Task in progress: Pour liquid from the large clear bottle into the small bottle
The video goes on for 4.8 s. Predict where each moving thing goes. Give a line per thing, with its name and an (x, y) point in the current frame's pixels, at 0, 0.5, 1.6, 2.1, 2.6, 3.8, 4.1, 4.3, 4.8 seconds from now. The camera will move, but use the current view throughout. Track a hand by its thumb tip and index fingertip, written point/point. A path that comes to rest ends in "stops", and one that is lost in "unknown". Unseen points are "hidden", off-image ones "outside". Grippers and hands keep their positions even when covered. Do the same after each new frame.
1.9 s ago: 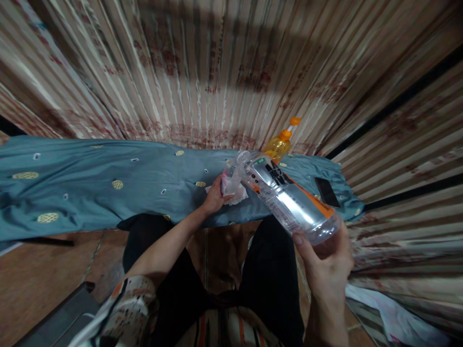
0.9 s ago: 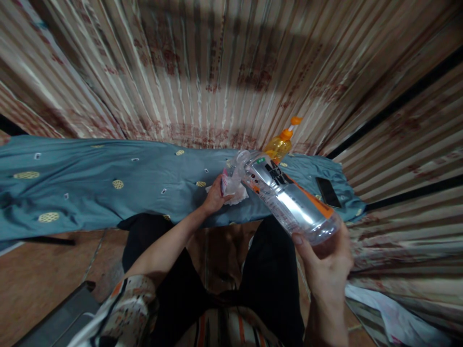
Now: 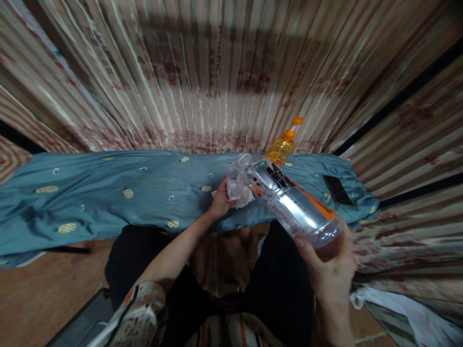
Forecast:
right hand: (291, 232)/(327, 210) (291, 229)/(326, 207) (289, 228)/(322, 204) (289, 226)/(319, 204) (291, 228)/(322, 203) (299, 225)/(332, 198) (299, 227)/(331, 202) stops

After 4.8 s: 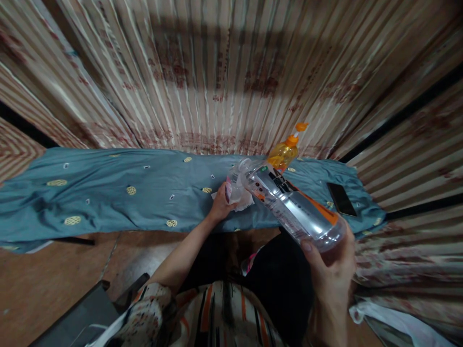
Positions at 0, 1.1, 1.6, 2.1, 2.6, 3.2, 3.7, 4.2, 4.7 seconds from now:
right hand: (297, 235)/(332, 213) (300, 237)/(338, 215) (299, 237)/(339, 216) stops

